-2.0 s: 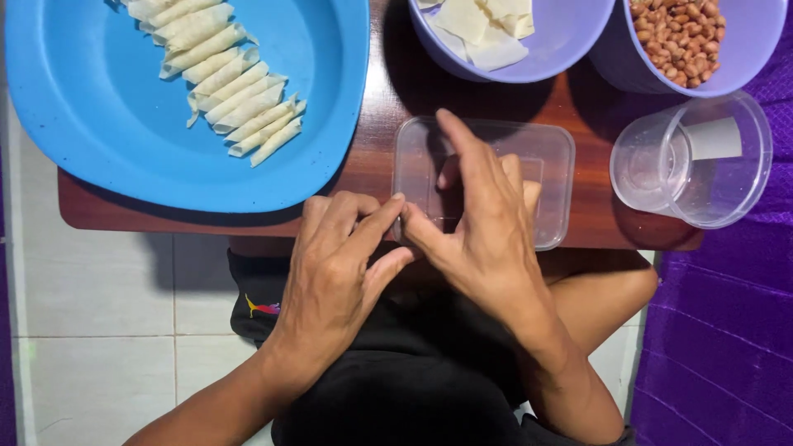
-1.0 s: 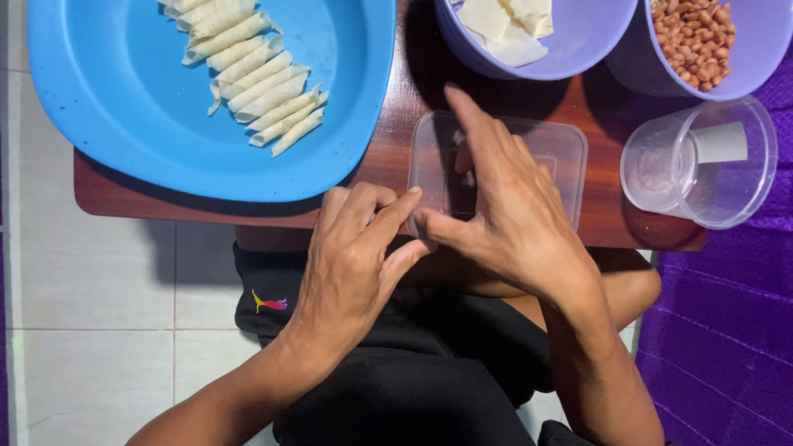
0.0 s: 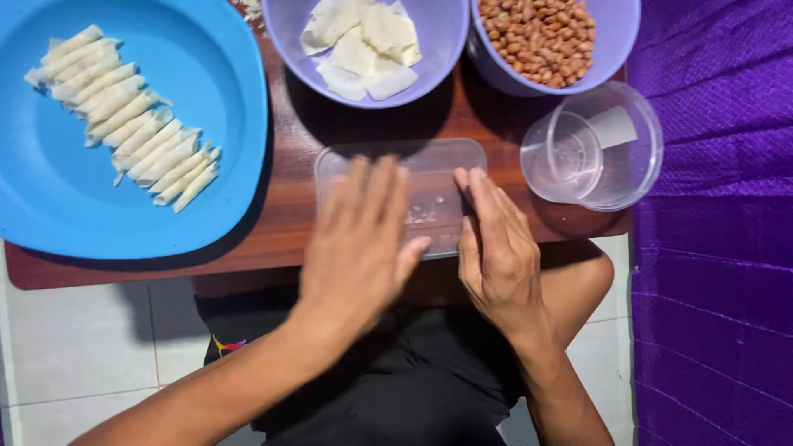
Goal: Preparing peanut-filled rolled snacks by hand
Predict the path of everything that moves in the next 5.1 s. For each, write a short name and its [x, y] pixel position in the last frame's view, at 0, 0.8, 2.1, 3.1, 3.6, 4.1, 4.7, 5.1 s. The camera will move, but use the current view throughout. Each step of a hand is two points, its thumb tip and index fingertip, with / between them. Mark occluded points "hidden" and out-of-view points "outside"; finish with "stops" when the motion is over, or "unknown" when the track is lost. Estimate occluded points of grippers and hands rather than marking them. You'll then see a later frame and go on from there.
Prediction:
clear rectangular plastic lid: [404, 198] [394, 200] [393, 196] [393, 185] [389, 187] [396, 192] [396, 192] hidden
purple bowl of peanuts: [553, 30] [553, 30] [553, 30] [553, 30] [553, 30] outside [545, 92] [396, 187]
left hand: [428, 238]/[396, 167] [400, 250]/[423, 202] [405, 245]/[416, 224] [431, 249]/[436, 178] [397, 248]/[402, 230] [420, 190]/[420, 186] [322, 198]/[334, 174] [328, 190]/[324, 132]
right hand: [468, 223]/[475, 173] [478, 217]/[513, 167] [484, 225]/[489, 164] [475, 197]/[487, 169] [453, 186]/[448, 152] [525, 69]/[534, 65] [553, 204]/[536, 206] [425, 273]/[414, 248]

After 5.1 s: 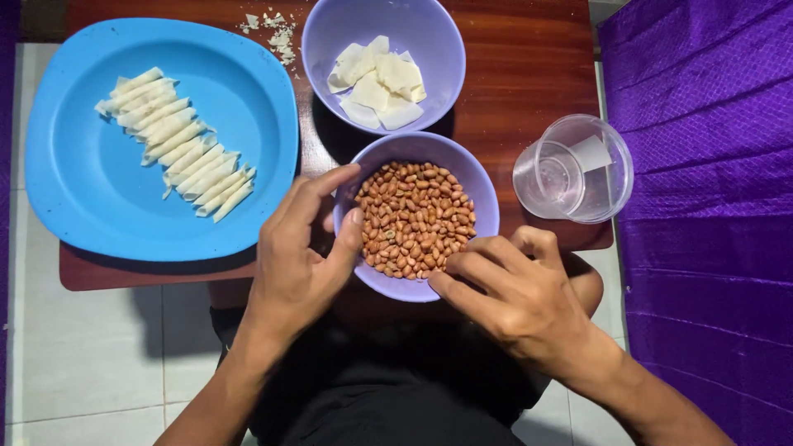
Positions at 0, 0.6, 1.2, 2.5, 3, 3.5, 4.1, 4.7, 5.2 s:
left hand: [357, 220]/[355, 171] [336, 229]/[345, 170] [336, 230]/[345, 173] [336, 234]/[346, 175] [400, 236]/[404, 198] [434, 204]/[438, 194] [479, 183]/[423, 200] [443, 204]/[472, 182] [362, 181]/[415, 123]
right hand: [444, 291]/[432, 269] [398, 236]/[379, 212] [376, 257]/[364, 225] [415, 221]/[379, 192] [524, 212]/[489, 170] [494, 218]/[500, 176] [495, 218]/[502, 174] [493, 215]/[499, 175] [488, 213]/[491, 181]

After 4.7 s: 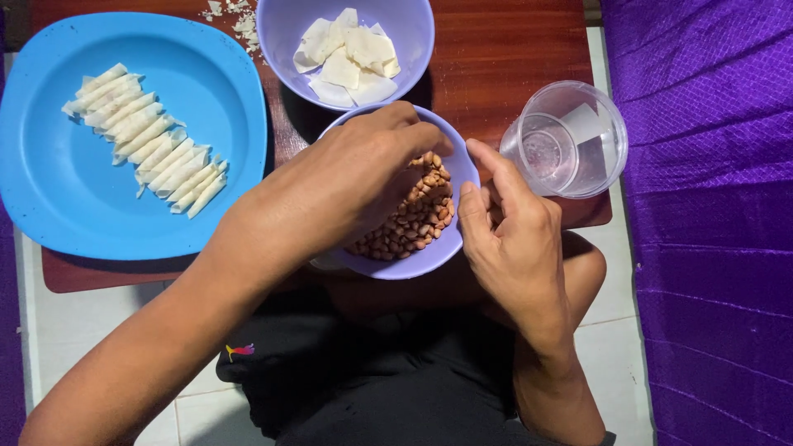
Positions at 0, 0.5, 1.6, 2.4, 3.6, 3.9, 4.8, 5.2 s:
purple bowl of peanuts: [394, 192] [385, 192] [373, 207] stops
left hand: [410, 176]/[440, 152] [320, 153]/[369, 86] [306, 205]/[316, 151] [306, 205]/[320, 153] stops
right hand: [465, 187]/[471, 145] [456, 183]/[457, 149] [387, 251]/[340, 187] [395, 216]/[377, 184] [396, 202]/[399, 189] [387, 230]/[364, 192] [348, 222]/[346, 184] [421, 204]/[393, 159]

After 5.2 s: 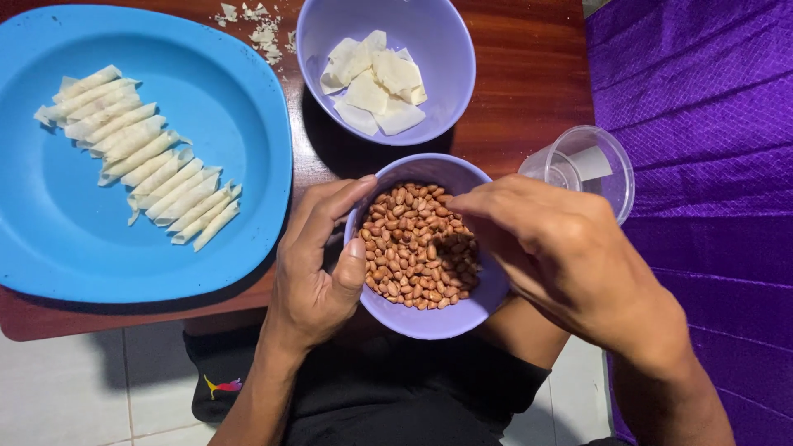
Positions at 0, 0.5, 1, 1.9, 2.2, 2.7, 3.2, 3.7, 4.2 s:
right hand: [479, 246]/[455, 202] [458, 233]/[444, 205] [393, 263]/[387, 242] [425, 250]/[409, 228] [448, 250]/[438, 221] [467, 252]/[447, 212] [413, 255]/[393, 228] [409, 313]/[366, 248] [436, 259]/[420, 226]

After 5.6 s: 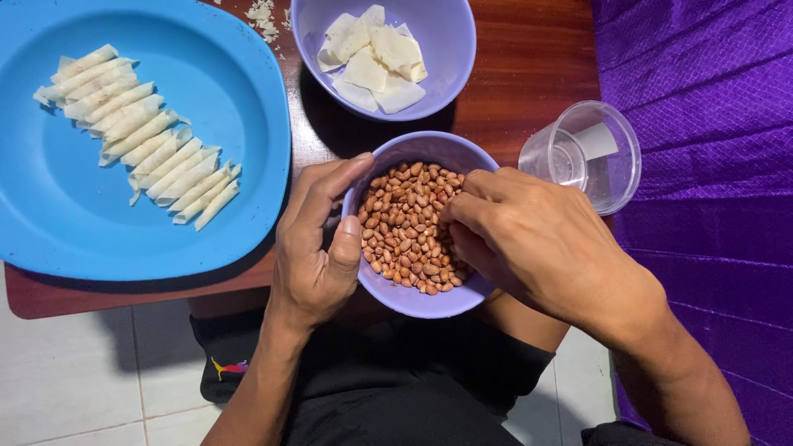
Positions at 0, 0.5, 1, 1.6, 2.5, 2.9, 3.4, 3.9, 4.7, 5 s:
purple bowl of peanuts: [425, 224] [424, 225] [430, 228] [438, 221] [440, 219] [438, 218] [439, 218] [435, 219] stops
left hand: [356, 219]/[367, 162] [357, 220]/[366, 161] [357, 223]/[365, 166] [481, 267]/[501, 215] [456, 258]/[481, 204] [479, 202]/[485, 183] [456, 228]/[494, 183] [427, 236]/[430, 189] [423, 219]/[464, 174] [391, 217]/[425, 169]
right hand: [459, 237]/[463, 224] [442, 223]/[454, 219] [513, 205]/[517, 167] [519, 216]/[531, 167] [523, 214]/[533, 170] [519, 212]/[530, 169] [517, 214]/[529, 169] [525, 210]/[525, 170] [510, 212]/[519, 174] [512, 211]/[521, 172]

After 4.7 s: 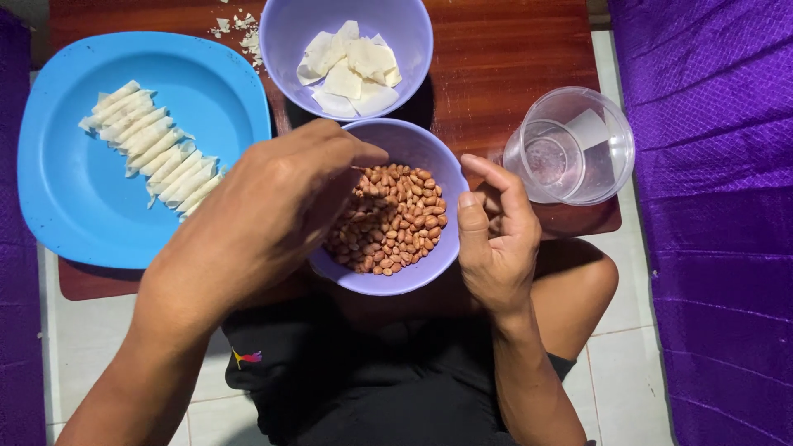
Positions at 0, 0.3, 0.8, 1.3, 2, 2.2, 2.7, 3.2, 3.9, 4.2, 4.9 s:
purple bowl of peanuts: [384, 206] [381, 205] [376, 215] [366, 214] [363, 211] [360, 209] [372, 216] [368, 210] stops
left hand: [343, 200]/[378, 157] [312, 198]/[340, 154] [301, 193]/[301, 137] [296, 191]/[295, 148] [293, 190]/[295, 149] [293, 190]/[294, 147] [302, 205]/[305, 158] [301, 205]/[301, 151] [300, 208]/[301, 156] stops
right hand: [461, 200]/[468, 163] [460, 198]/[468, 160] [338, 259]/[324, 230] [407, 202]/[386, 170] [346, 222]/[354, 215] [356, 210]/[355, 204] [370, 234]/[347, 206] [386, 275]/[330, 186] [366, 204]/[348, 176] [365, 208]/[348, 181] [396, 236]/[359, 196]

